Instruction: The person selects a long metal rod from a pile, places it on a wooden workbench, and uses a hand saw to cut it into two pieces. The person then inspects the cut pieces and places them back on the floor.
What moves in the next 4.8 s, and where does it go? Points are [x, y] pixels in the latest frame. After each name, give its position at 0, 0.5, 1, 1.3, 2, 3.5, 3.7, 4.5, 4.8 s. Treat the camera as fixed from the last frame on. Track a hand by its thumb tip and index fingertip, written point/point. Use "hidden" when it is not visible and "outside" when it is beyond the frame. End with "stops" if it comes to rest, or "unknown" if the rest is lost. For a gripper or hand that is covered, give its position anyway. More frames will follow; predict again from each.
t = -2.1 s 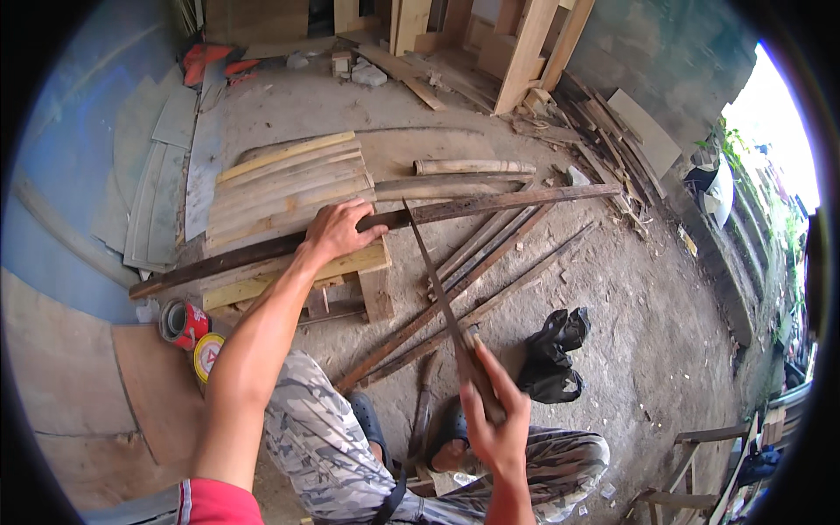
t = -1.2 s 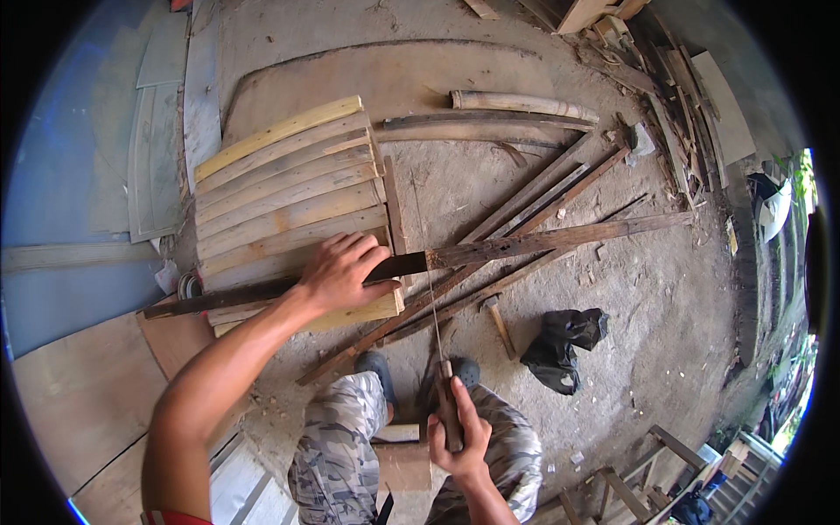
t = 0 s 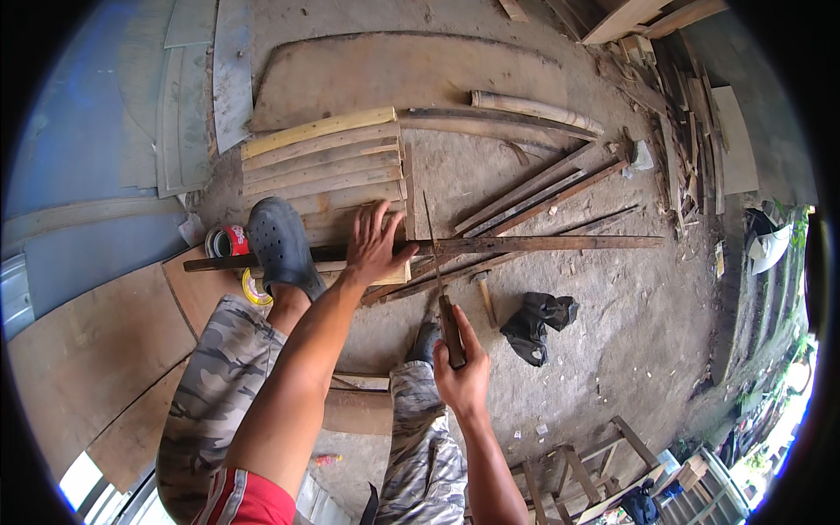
hand saw with brown handle: [441, 289] [437, 291] [442, 263] [436, 338] [439, 329] [437, 242] [435, 262] [437, 350] [437, 248]
right hand: [443, 345]/[459, 309] [433, 349]/[452, 315] [441, 316]/[455, 285] [434, 390]/[455, 348] [435, 389]/[456, 347] [435, 297]/[450, 265] [431, 314]/[446, 281] [430, 419]/[456, 371] [433, 304]/[448, 269]

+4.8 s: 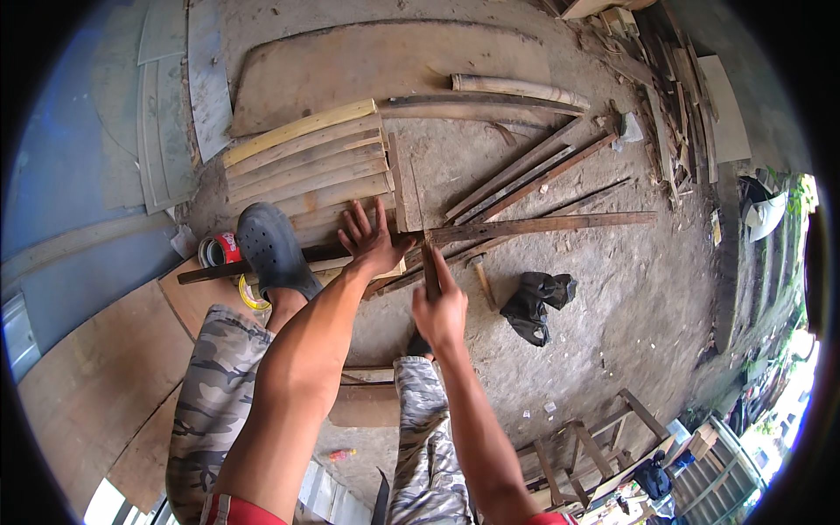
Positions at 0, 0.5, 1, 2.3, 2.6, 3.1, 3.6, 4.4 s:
hand saw with brown handle: [425, 239] [434, 292] [431, 319] [437, 333] [426, 237] [430, 267] [434, 331] [426, 281]
long dark brown rod: [412, 239] [411, 241] [411, 245] hidden [412, 245] [411, 244] [413, 246] [390, 248]
right hand: [427, 295]/[439, 258] [438, 356]/[451, 312] [431, 378]/[452, 329] [438, 393]/[454, 344] [427, 282]/[438, 248] [430, 329]/[446, 286] [433, 391]/[453, 341] [434, 333]/[442, 293]

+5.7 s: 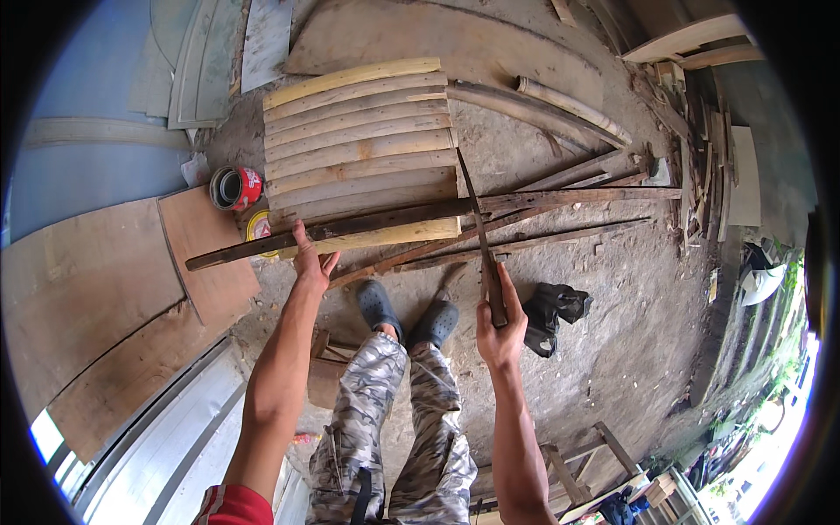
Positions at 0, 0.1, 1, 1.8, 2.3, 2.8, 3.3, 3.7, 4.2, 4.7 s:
hand saw with brown handle: [484, 247] [483, 245] [489, 234] [486, 234] [484, 244] [505, 280] [489, 240] [488, 208] [498, 271] [501, 297]
long dark brown rod: [433, 210] [435, 209] [453, 201] [452, 222] [460, 210] stops
left hand: [296, 218]/[314, 236] [298, 219]/[294, 247] [446, 215]/[435, 176] [461, 226]/[436, 175] [458, 198]/[441, 157] [457, 204]/[434, 156] [449, 195]/[434, 155] stops
right hand: [486, 306]/[503, 264] [486, 306]/[503, 264] [485, 281]/[502, 243] [486, 290]/[500, 259] [481, 296]/[497, 258] [506, 348]/[525, 300] [485, 302]/[506, 255] [488, 266]/[500, 226] [501, 329]/[514, 279] [502, 370]/[522, 314]

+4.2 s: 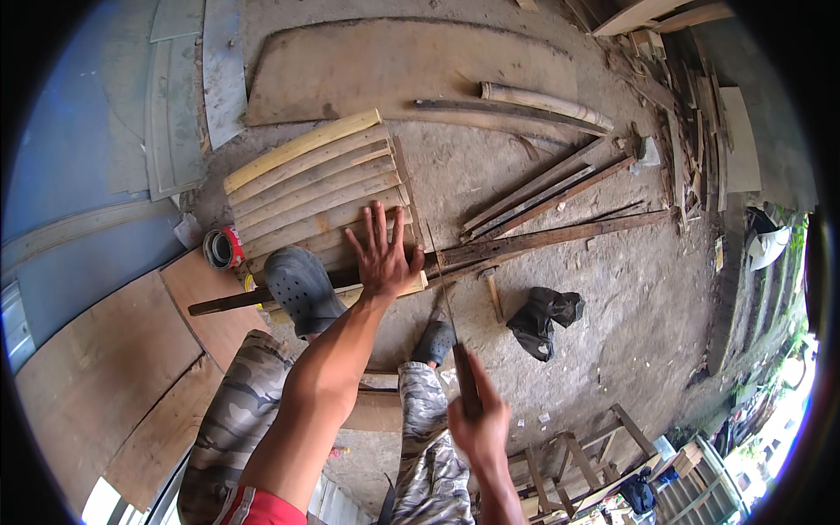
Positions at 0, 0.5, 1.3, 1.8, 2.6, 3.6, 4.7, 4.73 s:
hand saw with brown handle: [455, 335] [459, 358] [443, 277] [439, 253] [438, 252] [457, 330] [451, 320] [448, 303]
long dark brown rod: [425, 261] [428, 262] [427, 283] [428, 259] stops
left hand: [420, 246]/[398, 207] [420, 247]/[398, 208] [426, 267]/[408, 224] [425, 229]/[386, 195] [431, 275]/[420, 252] stops
right hand: [460, 387]/[471, 340] [463, 422]/[479, 373] [442, 330]/[457, 294] [442, 304]/[453, 265] [442, 307]/[453, 269] [460, 395]/[481, 350] [456, 385]/[469, 338] [454, 361]/[464, 317]

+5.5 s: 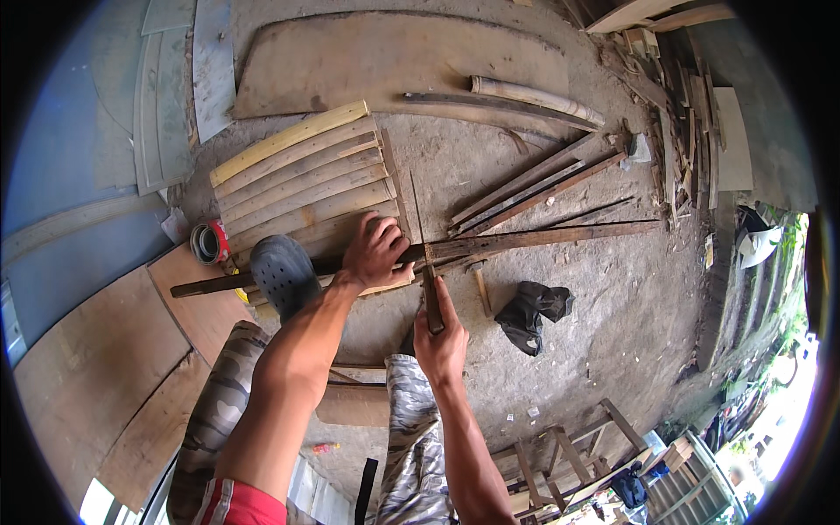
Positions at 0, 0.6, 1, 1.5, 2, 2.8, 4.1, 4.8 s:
hand saw with brown handle: [425, 260] [430, 281] [422, 247] [425, 276] [438, 360] [428, 273] [426, 276] [435, 325]
right hand: [426, 319]/[442, 280] [437, 339]/[448, 298] [424, 299]/[437, 264] [425, 335]/[444, 298] [441, 425]/[458, 381] [423, 321]/[438, 284] [424, 321]/[439, 288] [432, 389]/[452, 348]

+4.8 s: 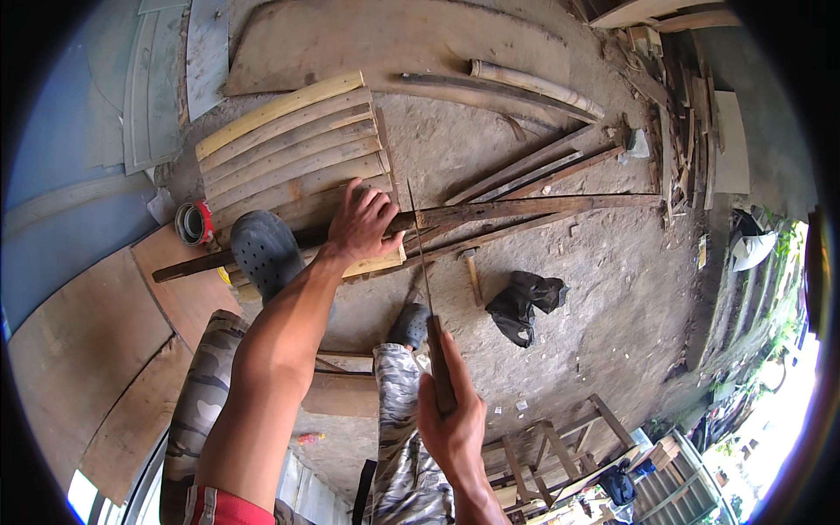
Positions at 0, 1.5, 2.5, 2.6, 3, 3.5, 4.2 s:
hand saw with brown handle: [430, 308] [419, 222] [419, 229] [420, 210] [427, 261] [450, 318] [464, 336]
long dark brown rod: [406, 220] [407, 225] [405, 225] [405, 225] [402, 223] [391, 221] [376, 218]
left hand: [402, 235]/[392, 208] [404, 239]/[395, 213] [407, 239]/[396, 215] [409, 237]/[398, 214] [402, 238]/[393, 213] [400, 234]/[410, 215] [405, 218]/[393, 174]
right hand: [426, 379]/[448, 335] [416, 284]/[434, 253] [431, 280]/[439, 242] [428, 254]/[437, 217] [428, 329]/[445, 293] [445, 374]/[464, 343] [462, 386]/[474, 359]

